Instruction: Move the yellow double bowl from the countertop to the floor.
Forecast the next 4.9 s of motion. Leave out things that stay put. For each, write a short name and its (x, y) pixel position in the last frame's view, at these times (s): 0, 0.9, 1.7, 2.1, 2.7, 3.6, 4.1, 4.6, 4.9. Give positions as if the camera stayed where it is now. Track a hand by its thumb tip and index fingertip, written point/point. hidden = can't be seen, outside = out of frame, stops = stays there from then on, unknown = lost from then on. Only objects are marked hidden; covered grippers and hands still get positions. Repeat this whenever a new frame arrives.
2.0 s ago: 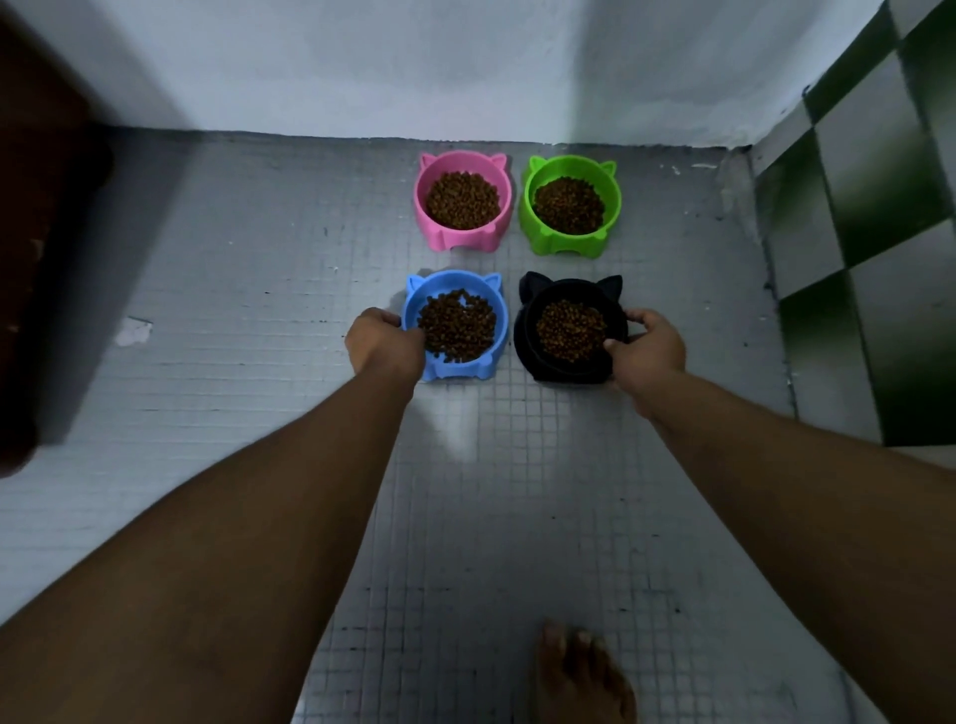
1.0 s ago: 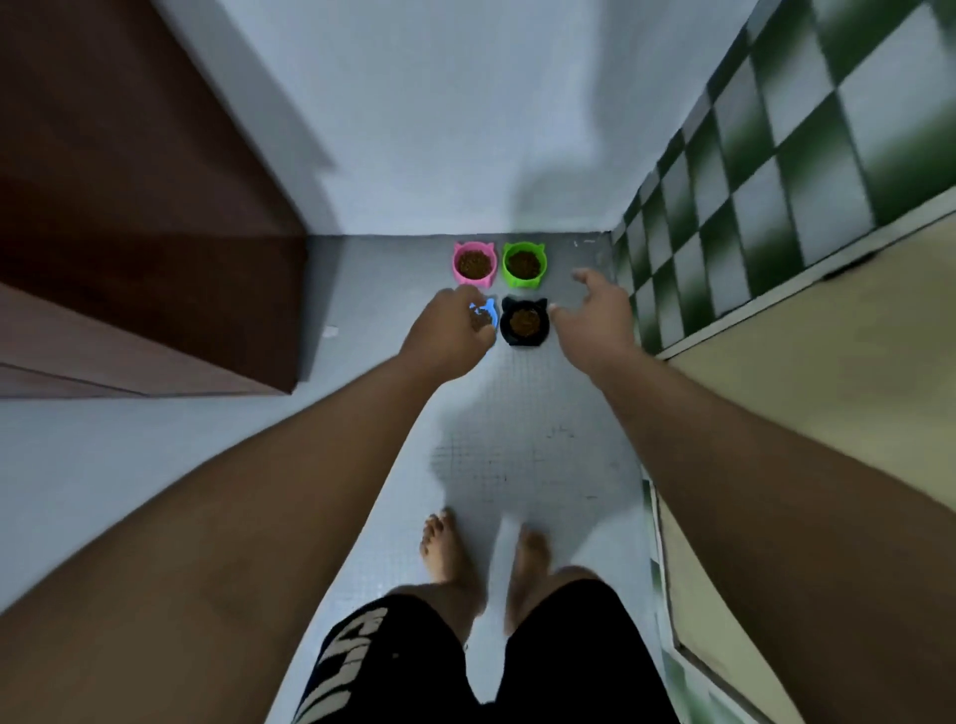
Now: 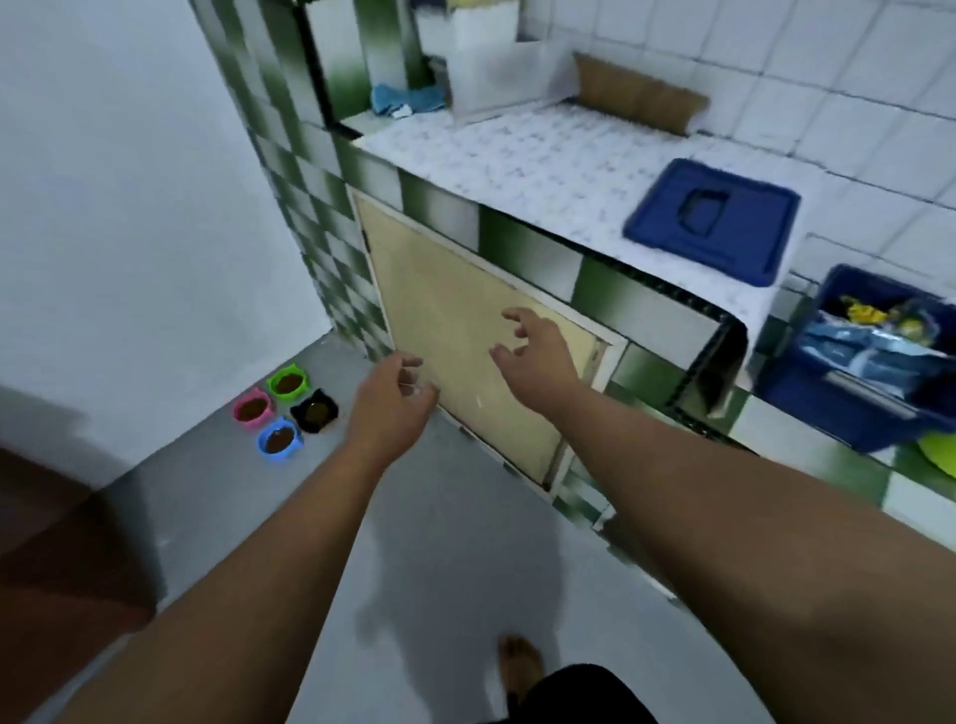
yellow double pet bowl: (940, 451) (940, 451) (940, 451) (940, 451) (943, 420) (947, 537) (719, 571) (440, 495) (330, 445)
left hand: (435, 381)/(421, 367) outside/(955, 462) outside outside/(937, 438) outside/(925, 417) (906, 560)/(867, 528) (634, 622)/(628, 600) (359, 561)/(364, 543) (246, 491)/(250, 486)
right hand: (492, 346)/(503, 315) outside outside outside outside outside (844, 531)/(827, 510) (499, 434)/(486, 416) (380, 389)/(373, 372)

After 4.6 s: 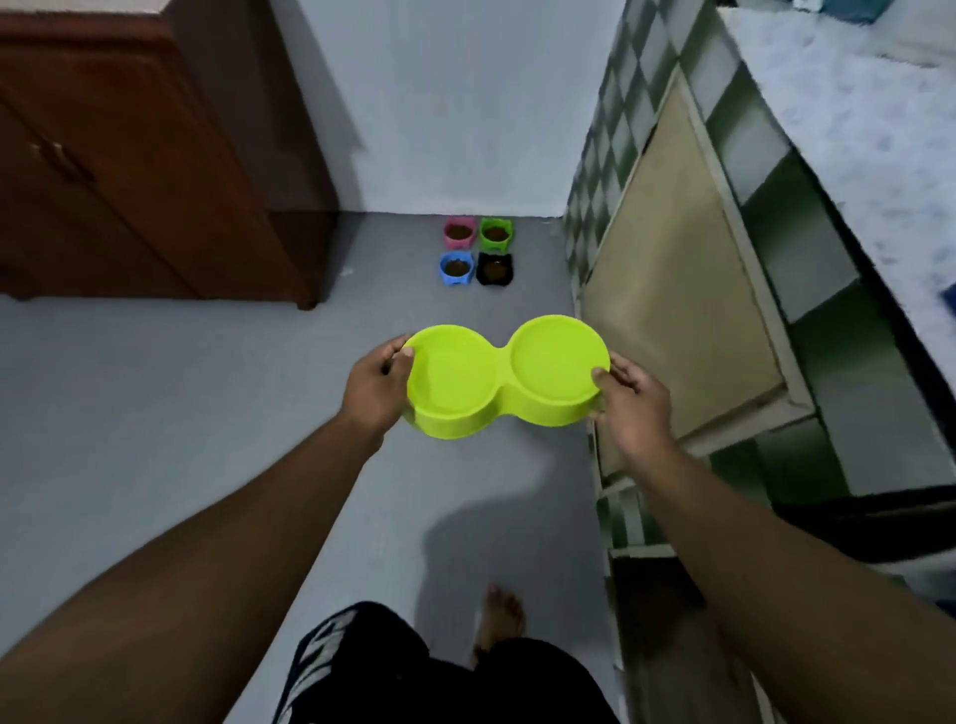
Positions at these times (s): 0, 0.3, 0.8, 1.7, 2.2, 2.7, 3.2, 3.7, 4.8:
yellow double pet bowl: (505, 375) (469, 279) (435, 181) (405, 223) (408, 261) stops
left hand: (409, 352)/(423, 346) (391, 247)/(397, 250) (371, 145)/(372, 143) (378, 229)/(374, 225) (394, 264)/(385, 266) (398, 263)/(385, 270) (406, 170)/(394, 168) (407, 71)/(401, 62) (585, 175)/(602, 160)
right hand: (593, 374)/(597, 351) (539, 260)/(547, 244) (487, 147)/(493, 141) (427, 197)/(417, 190) (420, 230)/(412, 225) (418, 231)/(416, 216) (443, 156)/(446, 145) (475, 77)/(483, 64) (637, 193)/(660, 173)

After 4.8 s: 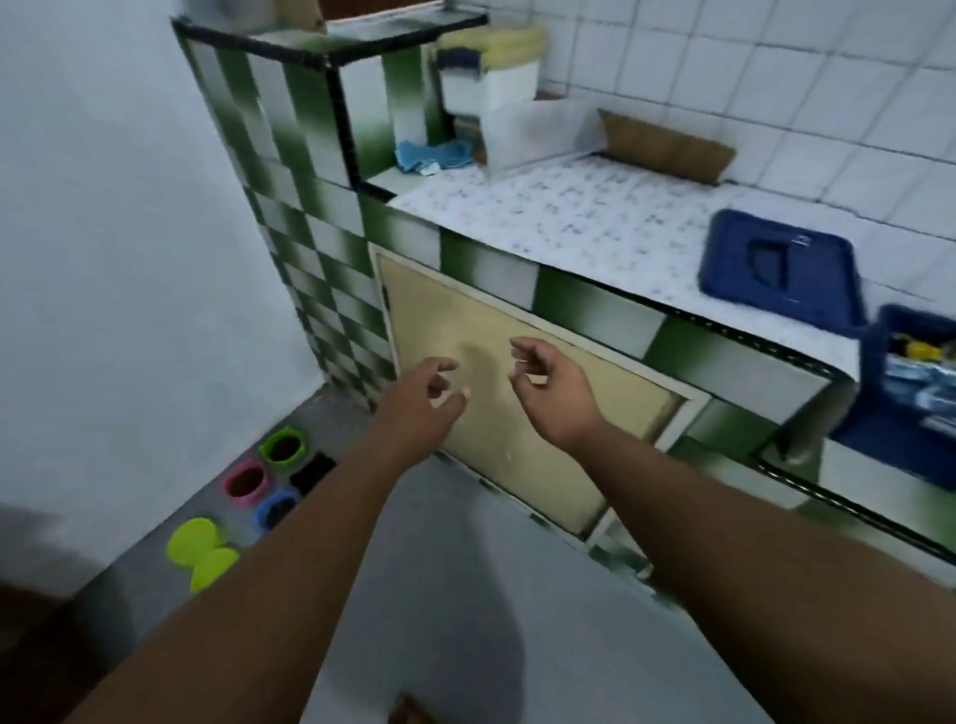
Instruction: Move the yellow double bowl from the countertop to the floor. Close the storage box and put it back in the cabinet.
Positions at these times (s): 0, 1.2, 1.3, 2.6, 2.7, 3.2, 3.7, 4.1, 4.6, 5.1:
blue box lid with black handle: (781, 267) (781, 267) (781, 267) (951, 293) outside outside outside outside outside outside
left hand: (466, 394)/(459, 371) (909, 352)/(900, 315) (888, 327)/(877, 289) outside/(876, 284) outside/(902, 310) outside/(912, 363) outside/(900, 371) (915, 432)/(904, 375) (900, 441)/(887, 386) outside/(895, 384)
right hand: (515, 374)/(512, 348) (945, 341)/outside (927, 316)/(954, 288) outside outside outside outside outside outside outside

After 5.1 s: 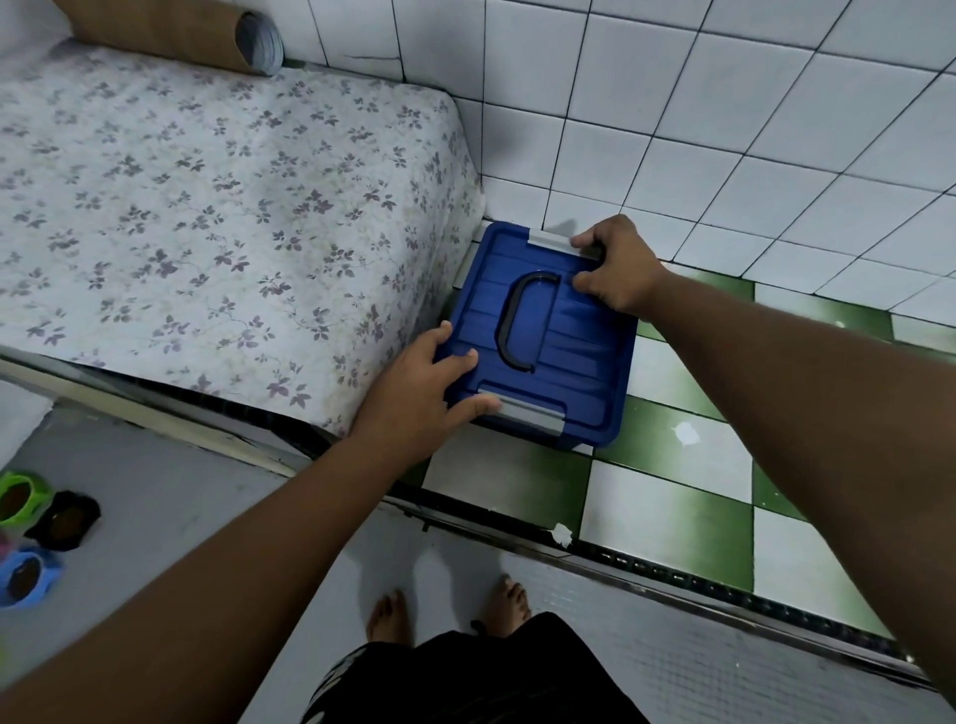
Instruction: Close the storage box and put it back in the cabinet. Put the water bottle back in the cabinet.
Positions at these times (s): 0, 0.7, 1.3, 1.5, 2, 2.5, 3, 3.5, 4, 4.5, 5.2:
blue box lid with black handle: (544, 331) (536, 343) (552, 386) (540, 458) outside outside (440, 718) (505, 545) (517, 502) (520, 491) (536, 550)
blue plastic storage box: (542, 354) (536, 362) (553, 402) (545, 467) (385, 708) outside (450, 705) (507, 546) (516, 502) (519, 491) (557, 582)
left hand: (497, 401)/(469, 356) (461, 363)/(456, 381) (487, 393)/(437, 339) (488, 466)/(429, 385) outside/(232, 617) outside/(159, 677) outside/(368, 641) (491, 564)/(466, 508) (503, 514)/(485, 467) (509, 499)/(494, 463) (529, 681)/(525, 645)
right hand: (577, 281)/(583, 243) (592, 282)/(596, 266) (646, 368)/(646, 326) (623, 452)/(647, 392) outside/(508, 604) outside/(429, 648) outside/(539, 648) (519, 577)/(558, 528) (527, 526)/(560, 492) (532, 513)/(558, 487) (566, 664)/(585, 623)

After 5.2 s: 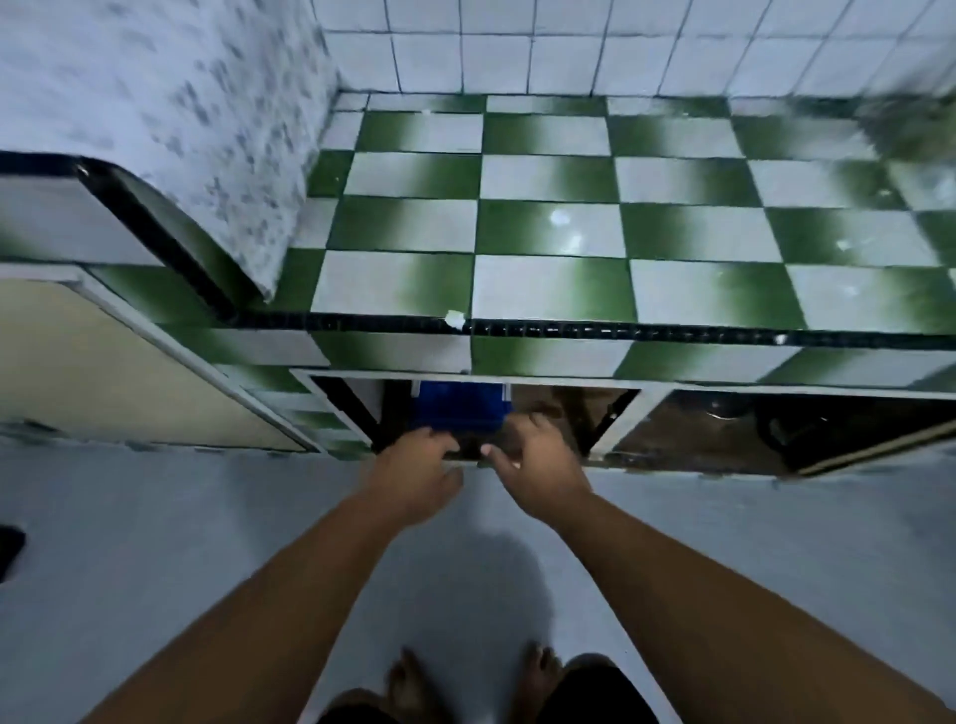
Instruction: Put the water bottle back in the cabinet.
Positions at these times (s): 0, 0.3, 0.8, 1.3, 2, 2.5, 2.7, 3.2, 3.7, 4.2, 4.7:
clear water bottle with green label and white cap: hidden outside outside outside outside outside outside outside (675, 437) (552, 450) (563, 396)
left hand: (459, 476)/(454, 456) (581, 386)/(561, 326) (867, 254)/(826, 197) outside outside outside outside outside/(933, 181) (682, 508)/(666, 438) (555, 482)/(552, 455) (566, 419)/(558, 398)
right hand: (488, 446)/(506, 418) (609, 327)/(633, 294) (936, 216)/outside outside outside outside outside outside (719, 364)/(716, 355) (552, 428)/(561, 418) (561, 384)/(569, 377)

